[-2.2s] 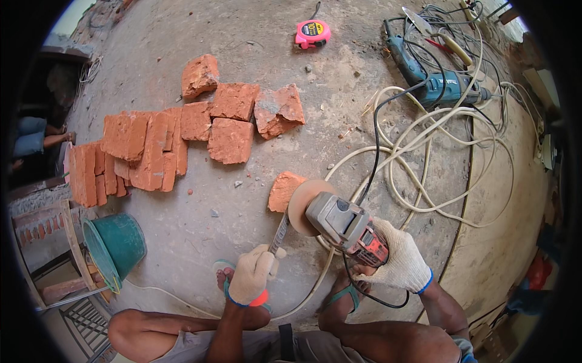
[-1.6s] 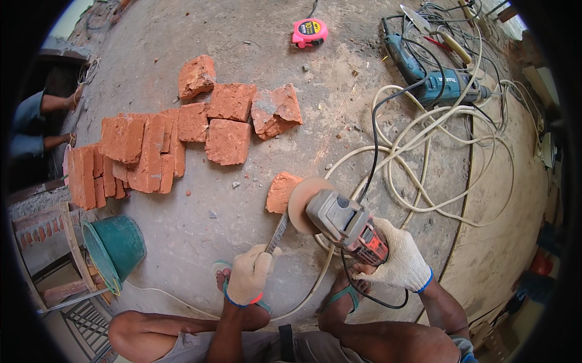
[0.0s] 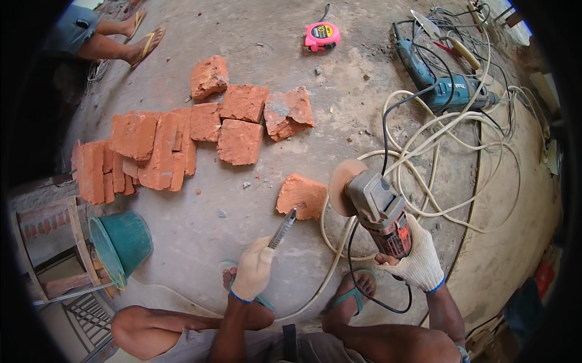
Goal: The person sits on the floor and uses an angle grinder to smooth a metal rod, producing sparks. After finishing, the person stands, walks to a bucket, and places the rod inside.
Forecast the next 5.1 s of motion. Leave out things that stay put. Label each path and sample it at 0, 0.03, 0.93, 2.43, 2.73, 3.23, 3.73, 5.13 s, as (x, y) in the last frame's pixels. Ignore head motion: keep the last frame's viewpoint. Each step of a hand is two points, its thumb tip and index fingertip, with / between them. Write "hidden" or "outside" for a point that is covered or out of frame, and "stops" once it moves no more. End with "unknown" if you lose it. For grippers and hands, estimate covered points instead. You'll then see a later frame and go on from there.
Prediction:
red and grey angle grinder: (376, 209) (377, 209) (346, 240) (347, 233) (347, 232) (355, 225) (348, 233) (348, 227)
right hand: (373, 262)/(390, 219) (373, 263)/(390, 220) (361, 286)/(370, 238) (358, 284)/(370, 232) (358, 282)/(370, 231) (361, 277)/(376, 224) (360, 283)/(371, 231) (359, 279)/(373, 224)

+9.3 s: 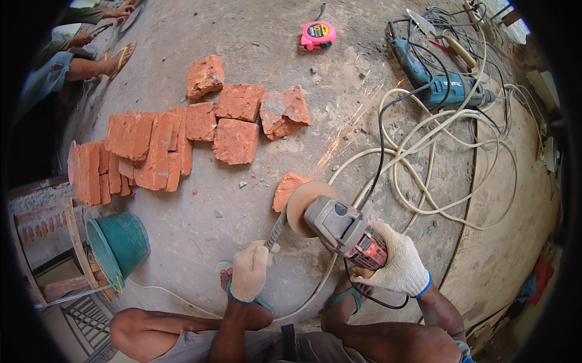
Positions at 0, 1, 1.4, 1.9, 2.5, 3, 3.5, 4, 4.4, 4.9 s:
red and grey angle grinder: (339, 227) (348, 222) (338, 227) (341, 223) (344, 226) (340, 226) (339, 223) (343, 231) (339, 229) (347, 218)

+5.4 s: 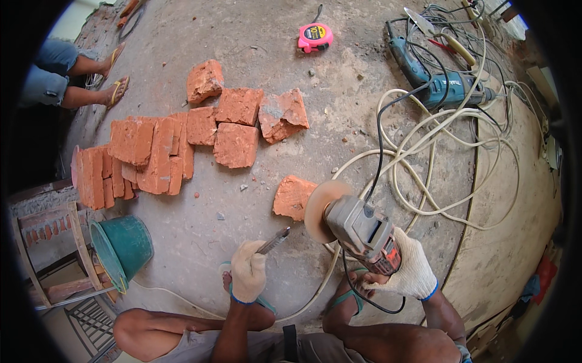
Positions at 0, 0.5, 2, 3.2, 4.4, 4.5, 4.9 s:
red and grey angle grinder: (357, 229) (341, 244) (336, 231) (334, 229) (335, 232) (334, 232) (336, 226)
ribbed metal rod (chisel) with orange end: (265, 249) (269, 244) (270, 244) (272, 244) (273, 238) (273, 239) (274, 246)
left hand: (260, 253)/(263, 245) (261, 251)/(266, 246) (261, 251)/(265, 242) (264, 249)/(273, 248) (262, 247)/(275, 252) stops
right hand: (365, 281)/(376, 229) (358, 287)/(364, 239) (350, 278)/(361, 228) stops

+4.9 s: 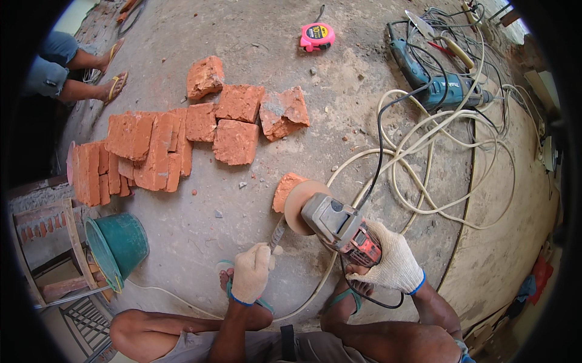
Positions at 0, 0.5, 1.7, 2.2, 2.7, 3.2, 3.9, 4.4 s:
left hand: (264, 248)/(277, 252) (263, 248)/(278, 255) (261, 247)/(270, 248) stops

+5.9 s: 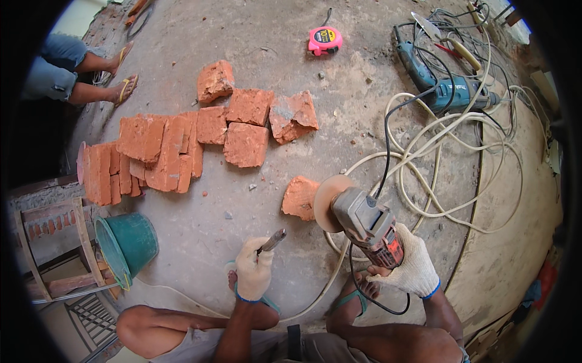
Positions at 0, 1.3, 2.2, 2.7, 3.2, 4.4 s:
red and grey angle grinder: (363, 221) (345, 234) (345, 231) (352, 230) (344, 231) (345, 228)
right hand: (367, 277)/(383, 222) (358, 282)/(368, 231) stops

